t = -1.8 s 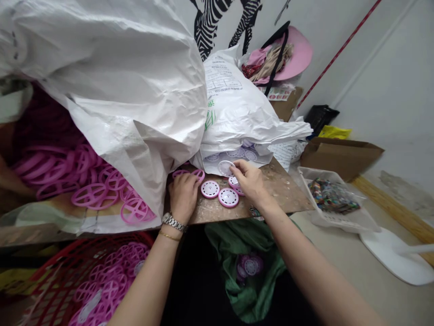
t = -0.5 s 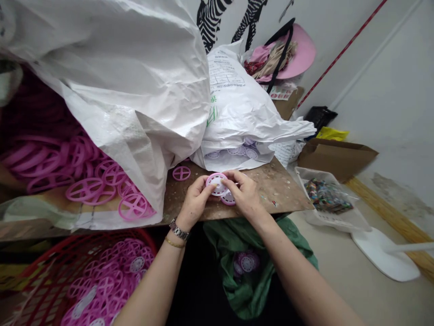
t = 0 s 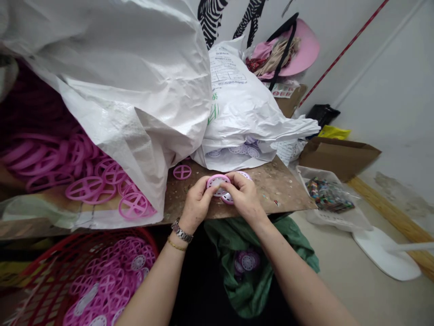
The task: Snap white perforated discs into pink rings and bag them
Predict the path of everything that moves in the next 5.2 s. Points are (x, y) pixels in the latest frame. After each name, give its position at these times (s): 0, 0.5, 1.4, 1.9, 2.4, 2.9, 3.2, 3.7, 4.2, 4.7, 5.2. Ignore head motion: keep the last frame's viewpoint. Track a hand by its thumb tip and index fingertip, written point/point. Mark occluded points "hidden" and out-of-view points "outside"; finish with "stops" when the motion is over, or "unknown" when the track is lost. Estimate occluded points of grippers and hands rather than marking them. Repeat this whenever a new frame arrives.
pink spoked ring: (218, 183) (220, 184) (235, 182) stops
white perforated disc: (218, 185) (220, 184) (235, 182) stops
pink spoked ring: (182, 172) (182, 172) (190, 172) (225, 177) (212, 173) (210, 170) (212, 172) (222, 178) (228, 177) (220, 178) (219, 183)
white perforated disc: hidden hidden hidden hidden hidden hidden (252, 152) (239, 169) (233, 174) (221, 180) (219, 186)
left hand: (217, 186)/(220, 181) (218, 190)/(219, 176) (194, 175)/(196, 178) (226, 189)/(228, 184) (210, 170)/(206, 172) (210, 171)/(209, 169) (212, 172)/(212, 171) (214, 181)/(221, 179) (221, 186)/(221, 167) (219, 183)/(219, 173) (217, 179)/(219, 184)
right hand: (222, 183)/(221, 182) (220, 184)/(218, 181) (237, 178)/(235, 170) (229, 174)/(228, 170) (247, 154)/(244, 155) (252, 151)/(254, 152) (256, 153)/(253, 152) (244, 168)/(242, 172) (236, 169)/(237, 172) (225, 178)/(222, 169) (222, 182)/(220, 185)

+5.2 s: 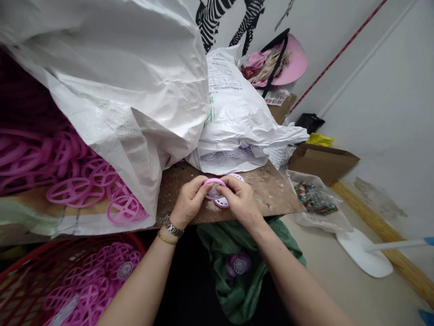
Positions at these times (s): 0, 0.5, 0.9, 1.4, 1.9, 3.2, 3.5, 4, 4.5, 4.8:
pink spoked ring: (214, 187) (213, 185) (207, 184) (206, 185) stops
white perforated disc: (214, 190) (213, 185) (207, 183) (206, 184) stops
pink spoked ring: hidden hidden hidden hidden hidden hidden (168, 241) (195, 233) (190, 225) (190, 219)
white perforated disc: hidden hidden hidden hidden (235, 159) (207, 226) (192, 241) (196, 235) (190, 227) (190, 221)
left hand: (212, 183)/(214, 188) (215, 188)/(216, 180) (208, 182)/(206, 171) (207, 181)/(204, 172) (209, 182)/(210, 174) unknown
right hand: (217, 186)/(215, 189) (216, 183)/(214, 183) (231, 166)/(230, 164) (227, 154)/(235, 149) (236, 158)/(239, 160) (213, 228)/(216, 233) (199, 243)/(199, 243) (201, 234)/(204, 219) (194, 224)/(192, 225) (191, 220)/(192, 221)

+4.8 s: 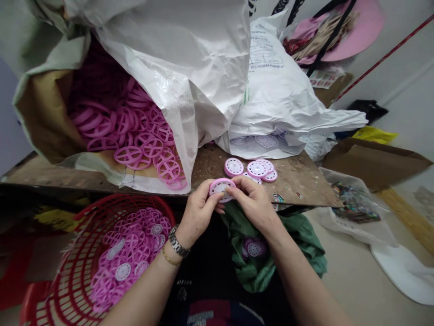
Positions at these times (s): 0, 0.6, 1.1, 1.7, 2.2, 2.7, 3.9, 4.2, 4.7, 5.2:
pink spoked ring: (222, 189) (222, 178) (212, 171) stops
white perforated disc: (222, 191) (222, 177) (212, 170) stops
pink spoked ring: hidden hidden hidden hidden (170, 173) (198, 193) (221, 191) (220, 182) (227, 182) (229, 189)
white perforated disc: hidden hidden hidden hidden hidden hidden (262, 141) (262, 144) (229, 183) (229, 192)
left hand: (223, 193)/(225, 186) (178, 189)/(175, 174) (176, 177)/(162, 161) (176, 175)/(177, 168) (171, 185)/(175, 183) (195, 203)/(192, 188) (222, 187)/(222, 185) (223, 183)/(219, 177) (229, 185)/(226, 178) (226, 189)/(231, 190)
right hand: (226, 188)/(226, 190) (222, 175)/(221, 171) (215, 168)/(215, 159) (210, 191)/(204, 187) (203, 194)/(199, 185) (204, 190)/(195, 191) (269, 137)/(269, 135) (268, 140)/(271, 144) (236, 178)/(239, 176) (232, 187)/(230, 188)

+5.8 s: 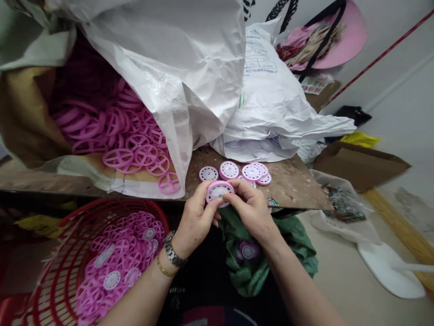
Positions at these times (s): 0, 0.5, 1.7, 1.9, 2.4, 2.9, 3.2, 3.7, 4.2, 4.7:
pink spoked ring: (220, 193) (218, 172) (210, 172) stops
white perforated disc: (220, 194) (218, 171) (210, 171) stops
pink spoked ring: (170, 183) (170, 185) (202, 201) (215, 194) (214, 184) (222, 187) (226, 191) (223, 186) (223, 186) (232, 205)
white perforated disc: hidden hidden hidden hidden hidden (228, 183) (229, 188) (230, 194) (232, 198) (241, 203)
left hand: (219, 198)/(220, 182) (172, 193)/(169, 179) (200, 211)/(194, 191) (213, 196)/(210, 185) (215, 184)/(211, 179) (221, 185)/(222, 182) (224, 188)/(224, 185) (221, 188)/(219, 185) (219, 190)/(220, 188) (223, 212)/(234, 205)
right hand: (225, 194)/(221, 188) (221, 170)/(218, 161) (207, 195)/(204, 189) (231, 173)/(224, 173) (268, 155)/(262, 154) (246, 185)/(232, 182) (246, 191)/(233, 187) (246, 195)/(232, 188) (241, 195)/(237, 187) (247, 195)/(247, 199)

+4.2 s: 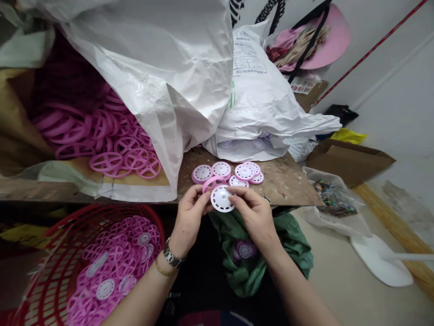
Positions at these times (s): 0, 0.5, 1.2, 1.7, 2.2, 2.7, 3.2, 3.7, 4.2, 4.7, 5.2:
pink spoked ring: (221, 169) (221, 169) (221, 169) (221, 169) (221, 169) (221, 169) (224, 169) (231, 178) hidden hidden hidden
white perforated disc: (221, 168) (221, 168) (221, 168) (221, 168) (221, 168) (221, 168) (224, 168) (231, 177) hidden hidden hidden
pink spoked ring: (214, 187) (224, 206) (225, 207) (224, 204) (226, 207) (242, 189) (242, 172) (250, 184) hidden hidden hidden
white perforated disc: (223, 198) (232, 203) (227, 208) (224, 207) (226, 208) (242, 188) (242, 171) (250, 184) hidden hidden hidden
pink wheel with white disc: hidden hidden hidden hidden hidden (222, 178) (224, 177) (232, 186) hidden hidden hidden
pink wheel with white disc: (239, 182) (239, 182) (239, 182) (239, 182) (239, 182) (238, 183) (238, 183) (244, 194) hidden hidden hidden
left hand: (210, 191)/(211, 190) (214, 213)/(225, 205) (228, 209)/(225, 197) (224, 208)/(227, 201) (227, 212)/(230, 203) (224, 206)/(218, 181) (233, 190)/(220, 163) (239, 197)/(235, 175) (277, 251)/(275, 235) (264, 261)/(273, 256) (144, 182)/(141, 165)
right hand: (231, 196)/(228, 187) (237, 195)/(238, 199) (233, 200)/(234, 195) (229, 206)/(224, 203) (230, 204)/(225, 206) (246, 186)/(243, 177) (238, 170)/(240, 160) (245, 182)/(245, 174) (283, 233)/(282, 220) (269, 243)/(261, 239) (243, 236)/(234, 233)

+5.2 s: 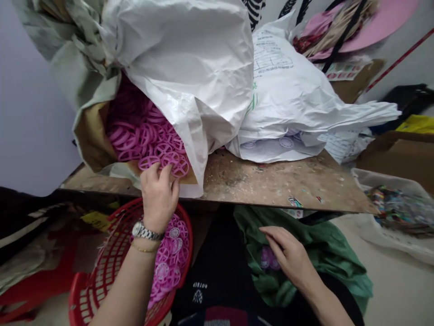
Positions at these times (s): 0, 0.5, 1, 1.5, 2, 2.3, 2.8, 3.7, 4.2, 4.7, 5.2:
pink spoked ring: hidden (163, 171) (235, 210) (251, 195) (242, 175) (242, 176) (240, 172) (249, 179) (254, 187) (252, 187) (256, 188)
white perforated disc: hidden hidden hidden hidden hidden hidden (283, 140) (250, 182) (254, 190) (252, 188) (256, 188)
left hand: (177, 178)/(174, 164) (174, 177)/(178, 177) (224, 216)/(231, 198) (245, 202)/(254, 191) (240, 171)/(242, 175) (239, 172)/(241, 175) (239, 168)/(240, 171) (247, 180)/(250, 177) (252, 184)/(256, 190) (251, 192)/(251, 178) (252, 196)/(251, 176)
right hand: (268, 236)/(259, 231) (248, 223)/(239, 220) (231, 194)/(232, 198) (256, 175)/(248, 186) (289, 139)/(290, 139) (280, 138)/(286, 139) (285, 140)/(287, 140) (255, 177)/(252, 173) (257, 184)/(255, 189) (256, 190)/(251, 184) (260, 185)/(256, 185)

